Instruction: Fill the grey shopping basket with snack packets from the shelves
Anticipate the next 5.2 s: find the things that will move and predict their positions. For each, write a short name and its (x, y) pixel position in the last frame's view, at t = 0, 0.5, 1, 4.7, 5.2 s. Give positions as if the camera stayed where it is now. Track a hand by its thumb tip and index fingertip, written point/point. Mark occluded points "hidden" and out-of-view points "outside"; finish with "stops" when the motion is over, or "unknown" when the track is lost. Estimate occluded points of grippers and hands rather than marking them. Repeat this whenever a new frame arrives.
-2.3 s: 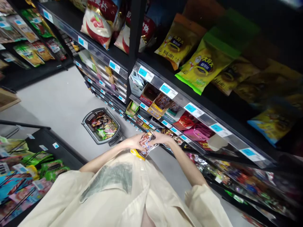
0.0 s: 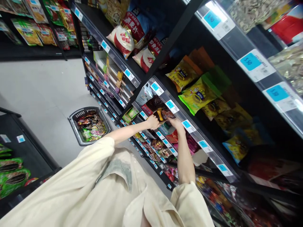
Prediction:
left hand: (161, 125)/(156, 124) (160, 127)/(155, 123) (163, 126)/(160, 123) (160, 121)/(160, 119) (162, 115)/(164, 114)
right hand: (166, 117)/(167, 116) (162, 118)/(161, 112) (160, 117)/(163, 110) unknown

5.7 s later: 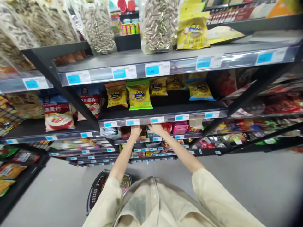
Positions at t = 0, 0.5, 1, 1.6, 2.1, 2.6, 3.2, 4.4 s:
right hand: (148, 124)/(147, 121) (180, 167)/(178, 164) (186, 185)/(180, 180) (144, 203)/(141, 202) (123, 208)/(127, 207) (119, 203)/(114, 200) (114, 192)/(111, 190) (111, 191)/(113, 189)

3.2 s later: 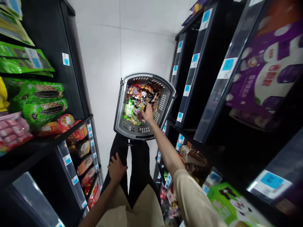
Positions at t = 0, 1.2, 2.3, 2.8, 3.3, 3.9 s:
small clear snack packet with red top: hidden (145, 103) (136, 88) (141, 154) outside outside
small clear snack packet with red top: hidden hidden (133, 89) (140, 152) (132, 226) outside
left hand: (123, 164)/(116, 153) (125, 151)/(120, 144) (122, 151)/(118, 145) (119, 158)/(115, 149) (129, 205)/(133, 190) outside
right hand: (143, 109)/(145, 101) (144, 102)/(145, 101) (134, 89)/(135, 85) (140, 147)/(138, 147) outside outside

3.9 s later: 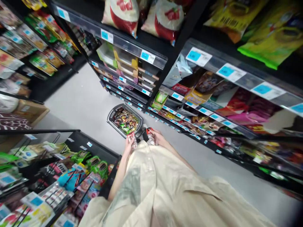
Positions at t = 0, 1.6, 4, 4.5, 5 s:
small clear snack packet with red top: (133, 141) (146, 140) hidden hidden hidden
left hand: (135, 138)/(133, 135) (150, 139)/(147, 135) (156, 140)/(159, 141) (156, 143)/(158, 143) (147, 144)/(149, 143)

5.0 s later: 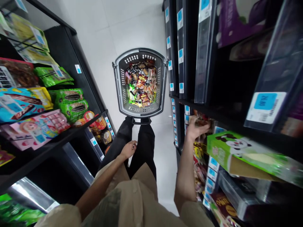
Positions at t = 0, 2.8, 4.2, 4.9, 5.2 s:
small clear snack packet with red top: hidden hidden (115, 164) (99, 204) (91, 217)
left hand: (135, 145)/(138, 143) (131, 71)/(130, 64) (118, 156)/(120, 150) (107, 189)/(99, 183) (97, 200)/(99, 182)
right hand: (193, 116)/(203, 117) (150, 114)/(151, 114) (135, 153)/(127, 140) (76, 217)/(90, 194) outside/(77, 214)

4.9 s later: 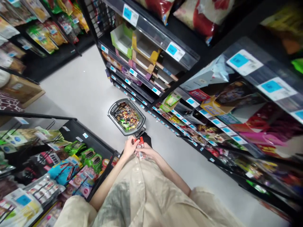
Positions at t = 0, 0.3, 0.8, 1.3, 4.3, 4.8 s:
left hand: (138, 140)/(135, 142) (136, 137)/(133, 135) (136, 142)/(134, 138) (136, 143)/(137, 141) (157, 116)/(159, 114) (125, 127)/(126, 127)

